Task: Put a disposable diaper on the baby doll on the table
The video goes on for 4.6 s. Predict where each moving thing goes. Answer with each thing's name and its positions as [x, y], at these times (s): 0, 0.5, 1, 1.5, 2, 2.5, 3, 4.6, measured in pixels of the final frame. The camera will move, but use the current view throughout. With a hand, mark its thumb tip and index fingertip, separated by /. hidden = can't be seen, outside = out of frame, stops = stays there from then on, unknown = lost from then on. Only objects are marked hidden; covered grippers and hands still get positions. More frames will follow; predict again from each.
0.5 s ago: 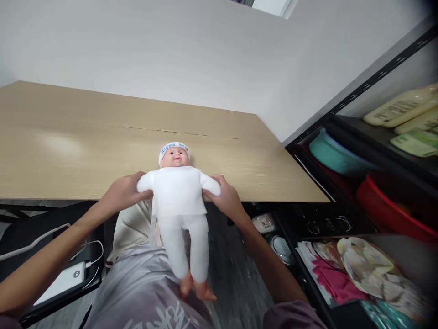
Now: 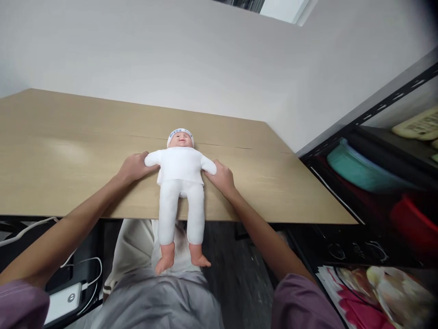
baby doll in white outfit: [181, 176] [181, 149] [182, 136] [181, 135] [180, 135] [181, 134] [181, 134] [180, 138]
white disposable diaper: [178, 249] [178, 249] [178, 249] [178, 249] [178, 249] [178, 249] [178, 249] [177, 304]
left hand: [159, 166]/[149, 163] [164, 141]/[154, 137] [159, 135]/[152, 127] [147, 137]/[145, 129] [138, 139]/[136, 134] [144, 134]/[139, 135] [143, 134]/[137, 135] [168, 294]/[164, 270]
right hand: [205, 171]/[209, 167] [202, 148]/[207, 145] [202, 140]/[208, 135] [211, 146]/[215, 136] [217, 146]/[218, 140] [217, 144]/[216, 141] [218, 146]/[218, 143] [188, 299]/[188, 276]

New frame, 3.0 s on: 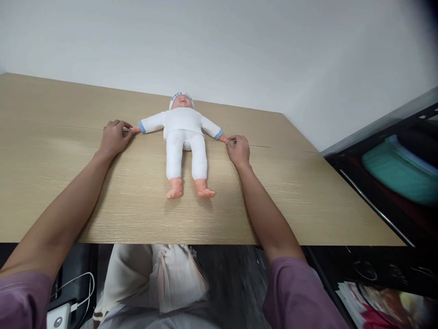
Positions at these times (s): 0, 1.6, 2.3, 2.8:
baby doll in white outfit: [183, 129] [183, 138] stops
white disposable diaper: [180, 279] outside [179, 267] [181, 261]
left hand: [137, 129]/[131, 130] outside/[162, 322] [174, 287]/[172, 265] [180, 299]/[178, 274]
right hand: [228, 142]/[228, 139] outside [193, 285]/[197, 264] [165, 246]/[168, 214]

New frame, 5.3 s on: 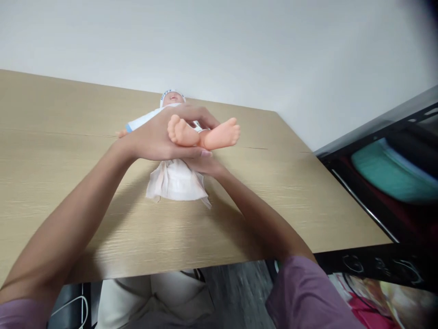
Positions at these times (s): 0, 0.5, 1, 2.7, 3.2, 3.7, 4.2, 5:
baby doll in white outfit: [174, 123] [185, 143] [177, 142] [177, 159] stops
white disposable diaper: hidden [179, 182] [179, 182] [179, 162] [180, 171] [180, 171] [176, 171] [171, 166]
left hand: [211, 157]/[216, 136] [182, 186]/[188, 170] [138, 191]/[164, 185] [168, 136]/[159, 147] [206, 156]/[200, 150] [204, 169]/[200, 151] [200, 168]/[201, 141] [144, 162]/[135, 163]

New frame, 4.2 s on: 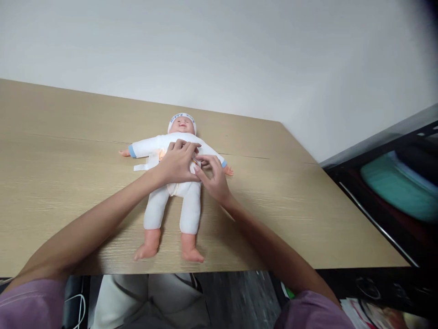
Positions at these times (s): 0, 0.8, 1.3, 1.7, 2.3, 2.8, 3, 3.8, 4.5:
white disposable diaper: [177, 176] [168, 174] [167, 175] [168, 175] [159, 180] [175, 182] [177, 180] [177, 176] [176, 180]
left hand: [200, 175]/[201, 149] [148, 167]/[139, 167] [162, 150]/[152, 158] [162, 145]/[164, 147] [154, 148]/[155, 146] [172, 200]/[163, 194] [175, 193]/[163, 192] [169, 187]/[164, 186] [171, 188]/[165, 182]
right hand: [194, 165]/[193, 157] [174, 160]/[168, 151] [157, 162]/[156, 142] [161, 151]/[158, 141] [183, 150]/[169, 145] [193, 205]/[191, 202] [183, 195]/[186, 195] [181, 193]/[181, 187] [184, 186]/[188, 187]

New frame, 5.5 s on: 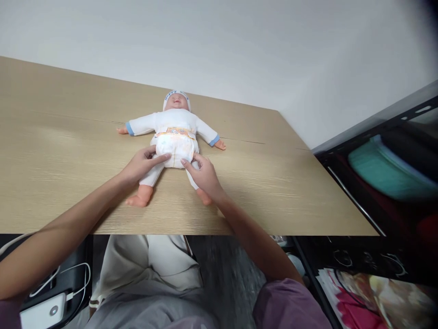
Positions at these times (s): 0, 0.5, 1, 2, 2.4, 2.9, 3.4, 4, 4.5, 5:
baby doll in white outfit: [177, 136] [177, 136] [175, 137] [188, 322] [165, 314] outside outside [162, 315] [159, 315] outside
white disposable diaper: [176, 148] [175, 147] outside outside outside outside outside outside outside [204, 292]
left hand: [173, 154]/[171, 154] [165, 156]/[164, 153] [147, 136]/[139, 127] [126, 324]/[126, 292] outside/[109, 328] [170, 328]/[178, 310] outside [206, 325]/[208, 299] [208, 311]/[210, 285] outside
right hand: [182, 158]/[185, 164] [188, 162]/[190, 161] [204, 142]/[209, 132] [223, 243]/[213, 225] [177, 257]/[170, 246] [196, 257]/[195, 263] [165, 307]/[157, 296] outside unknown

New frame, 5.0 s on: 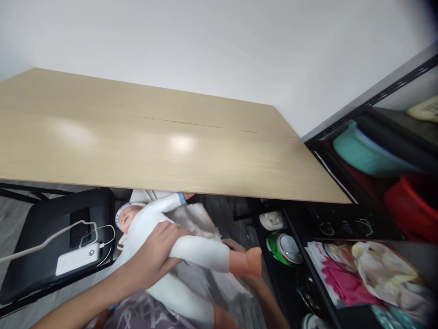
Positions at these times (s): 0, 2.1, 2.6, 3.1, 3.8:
white disposable diaper: [202, 227] hidden hidden [173, 203] [166, 197]
left hand: [184, 254]/[192, 237] [184, 266]/[199, 249] [184, 266]/[198, 251] [183, 266]/[198, 252] [191, 277]/[198, 261]

